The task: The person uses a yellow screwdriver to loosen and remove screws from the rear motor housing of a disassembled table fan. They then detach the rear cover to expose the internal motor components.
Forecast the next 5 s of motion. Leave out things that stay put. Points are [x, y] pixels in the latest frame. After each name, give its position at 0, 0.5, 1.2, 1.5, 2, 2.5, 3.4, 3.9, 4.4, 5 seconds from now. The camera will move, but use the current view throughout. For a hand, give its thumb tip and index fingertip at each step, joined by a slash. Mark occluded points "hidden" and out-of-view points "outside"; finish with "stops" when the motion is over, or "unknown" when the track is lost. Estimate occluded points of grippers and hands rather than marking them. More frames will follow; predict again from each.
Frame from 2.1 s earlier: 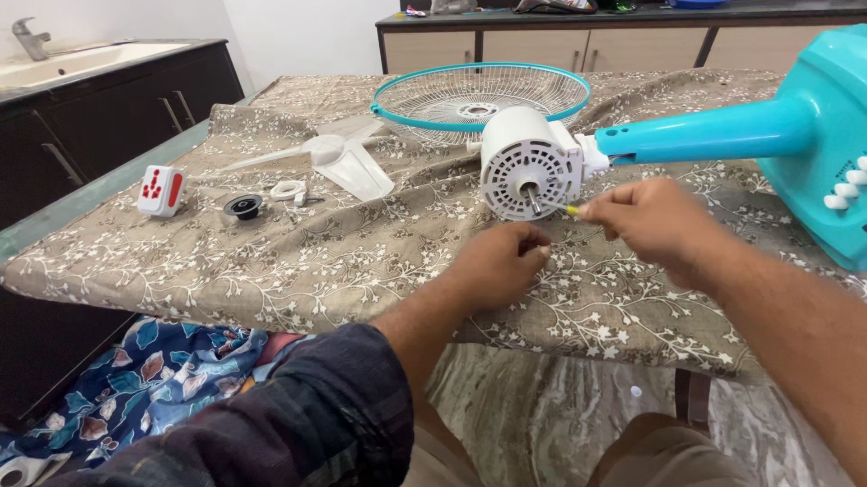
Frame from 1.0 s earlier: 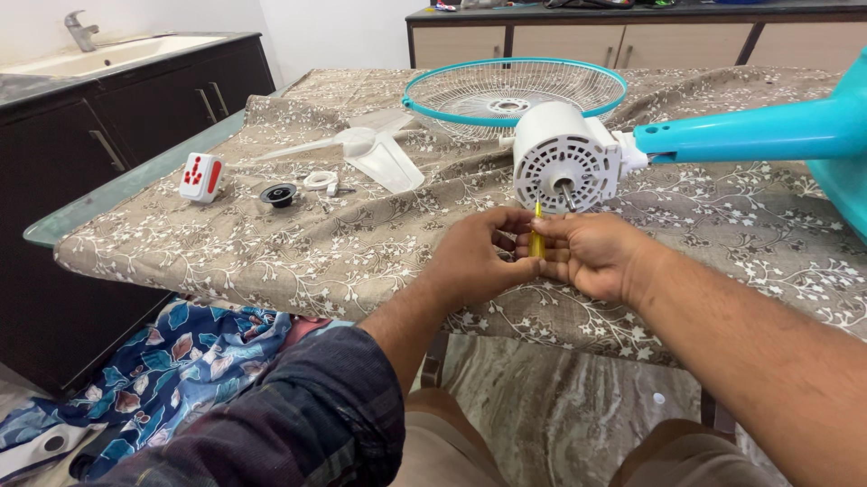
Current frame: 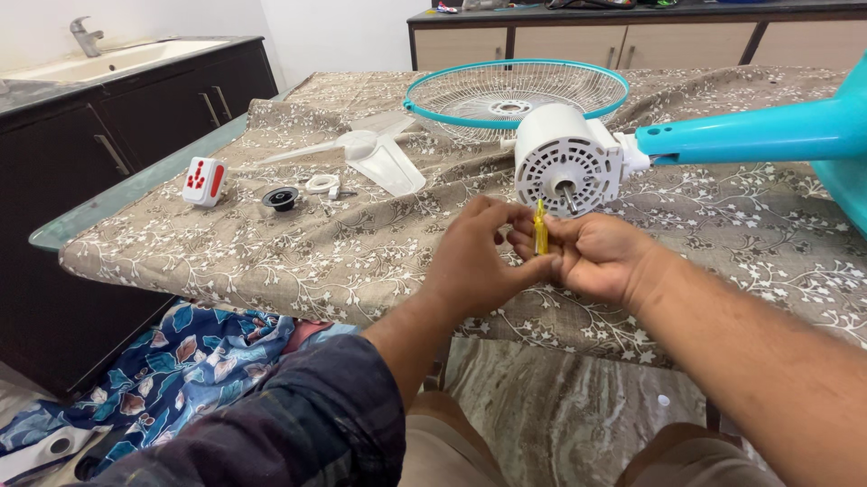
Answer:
yellow screwdriver: [540, 227] [528, 222] [542, 199] [536, 206] [550, 207] [549, 221] [541, 230] [541, 228] [545, 228] [552, 222]
left hand: [552, 266]/[524, 216] [536, 244]/[507, 235] [554, 211]/[561, 243] [529, 203]/[546, 213] [540, 196]/[557, 224] [545, 195]/[546, 224] [553, 203]/[542, 231] [536, 210]/[542, 223] [550, 198]/[532, 220] [550, 196]/[539, 225]
right hand: [550, 216]/[520, 219] [566, 196]/[554, 227] [557, 192]/[556, 225] [559, 186]/[569, 217] [558, 189]/[567, 223] [577, 203]/[568, 245] [545, 224]/[533, 244] [554, 230]/[529, 241] [541, 218]/[543, 238] [546, 218]/[540, 230]

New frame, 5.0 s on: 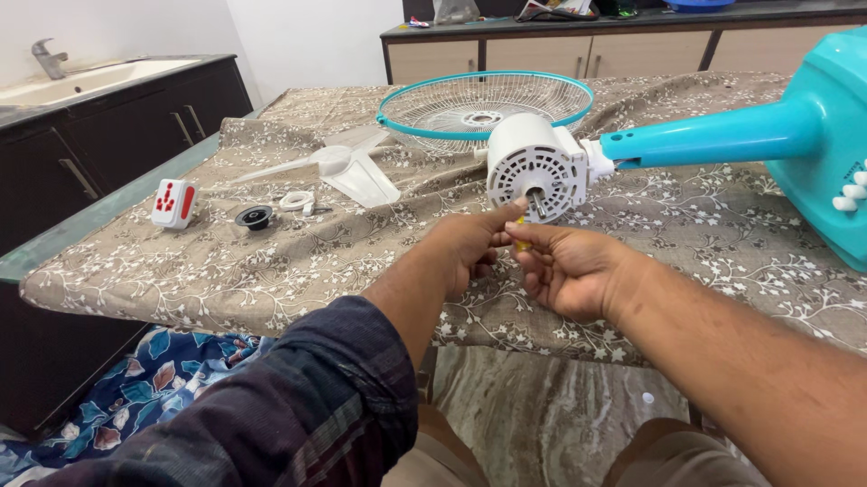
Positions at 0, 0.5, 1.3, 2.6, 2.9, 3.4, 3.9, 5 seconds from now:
right hand: [515, 226]/[511, 238] [534, 238]/[509, 241] [522, 236]/[507, 241] [512, 232]/[503, 239] [519, 230]/[499, 249] [510, 226]/[501, 237] [522, 229]/[503, 237] [505, 226]/[500, 236]

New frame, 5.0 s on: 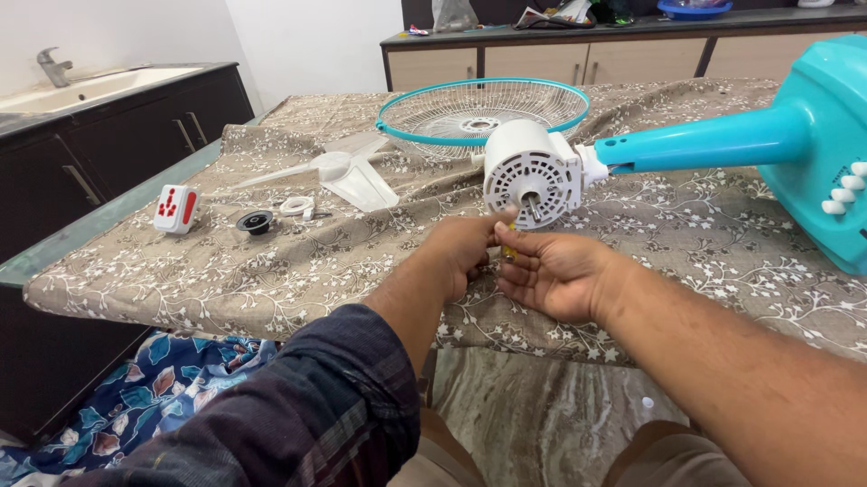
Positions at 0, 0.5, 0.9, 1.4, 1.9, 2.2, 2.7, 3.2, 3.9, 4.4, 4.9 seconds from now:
yellow screwdriver: [511, 239] [513, 231] [513, 225] [511, 228] [502, 224] [504, 231] [590, 153] [578, 201] [581, 202] [581, 202] [574, 210]
left hand: [510, 211]/[507, 235] [504, 205]/[507, 235] [502, 201]/[507, 230] [504, 202]/[506, 231] [494, 204]/[503, 230] [498, 204]/[510, 230] [498, 248]/[501, 249] [511, 200]/[496, 197] [510, 198]/[496, 200] [512, 198]/[497, 199] [409, 208]/[399, 208]
right hand: [502, 230]/[498, 240] [516, 214]/[510, 230] [529, 223]/[511, 232] [514, 214]/[503, 229] [512, 221]/[501, 233] [514, 219]/[497, 235] [599, 178]/[589, 198] [579, 222]/[594, 225] [576, 220]/[596, 238] [577, 220]/[598, 234] [574, 229]/[596, 239]

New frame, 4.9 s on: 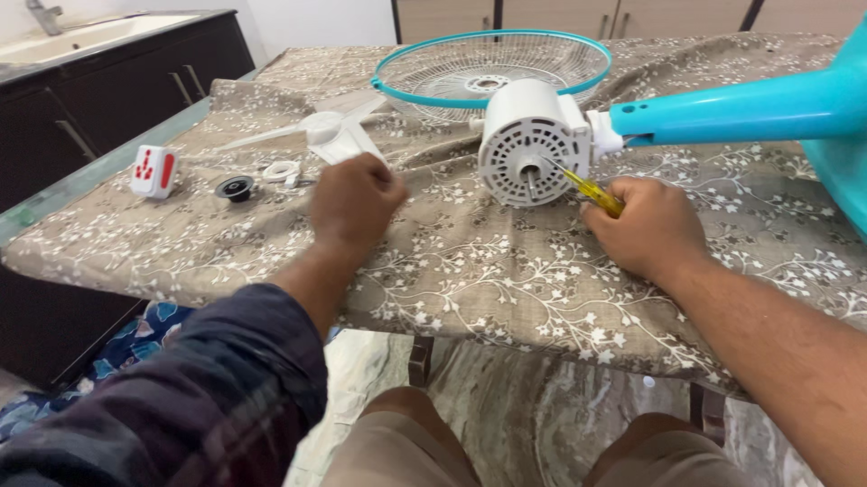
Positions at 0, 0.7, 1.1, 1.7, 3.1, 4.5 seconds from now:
yellow screwdriver: [587, 188] [595, 196] [610, 161] [605, 194] [581, 210] [579, 178]
left hand: [399, 181]/[388, 181] [297, 208]/[288, 210] [293, 204]/[282, 210] [533, 196]/[505, 179] [555, 197]/[523, 219] [569, 152]/[564, 189]
right hand: [585, 211]/[610, 223] [585, 216]/[614, 225] [625, 173]/[643, 214] [593, 215]/[588, 207] [591, 195]/[574, 223] [580, 186]/[605, 189]

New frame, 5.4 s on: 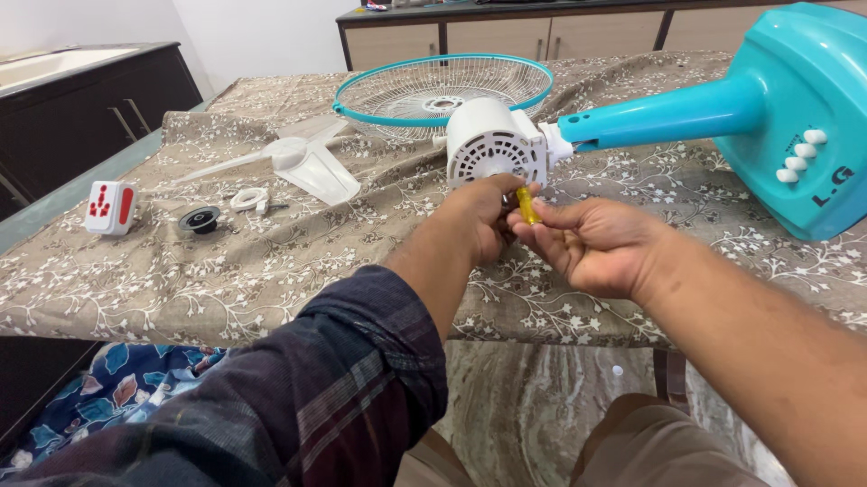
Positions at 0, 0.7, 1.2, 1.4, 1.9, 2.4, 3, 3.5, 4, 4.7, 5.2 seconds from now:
left hand: [523, 173]/[529, 189] [518, 176]/[523, 194] [526, 174]/[523, 197] [520, 171]/[522, 189] [524, 170]/[522, 195] [513, 175]/[524, 199] [520, 186]/[538, 193] [512, 179]/[531, 191] [519, 180]/[534, 192] [519, 183]/[525, 204] [516, 189]/[538, 201]
right hand: [542, 202]/[524, 210] [547, 190]/[524, 202] [534, 170]/[532, 197] [559, 163]/[524, 198] [531, 170]/[533, 195] [546, 186]/[533, 205] [546, 202]/[525, 215] [547, 199]/[523, 211] [546, 199]/[527, 209] [527, 191]/[523, 209] [538, 206]/[515, 219]

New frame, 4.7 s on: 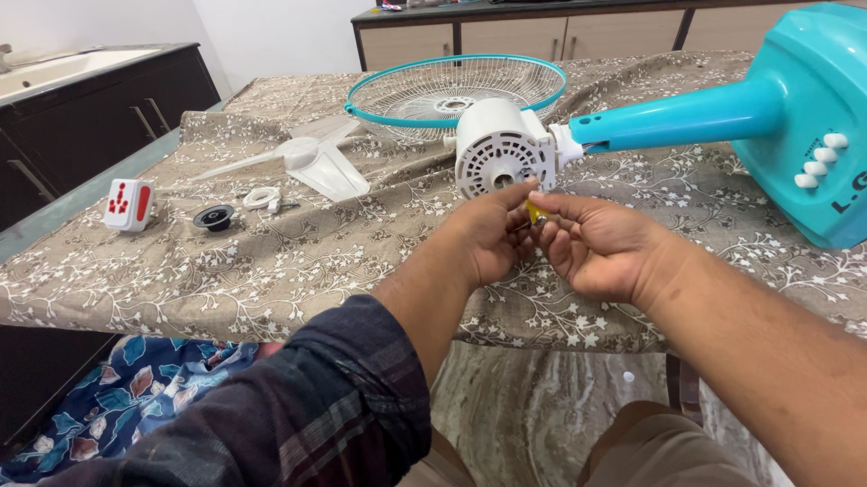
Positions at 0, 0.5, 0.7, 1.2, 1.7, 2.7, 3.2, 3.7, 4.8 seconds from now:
yellow screwdriver: [534, 210] [542, 207] [584, 197] [616, 181] [610, 183] stops
left hand: [528, 182]/[534, 203] [525, 188]/[546, 200] [501, 175]/[526, 193] [531, 184]/[547, 183] [518, 161]/[537, 173] [559, 182]/[575, 196] [383, 178]/[376, 191] [325, 232]/[302, 236] [417, 195]/[407, 201]
right hand: [535, 190]/[531, 208] [546, 205]/[523, 218] [579, 203]/[569, 214] [614, 203]/[616, 214] [608, 204]/[614, 216] [606, 205]/[610, 213] [607, 210]/[611, 219] stops

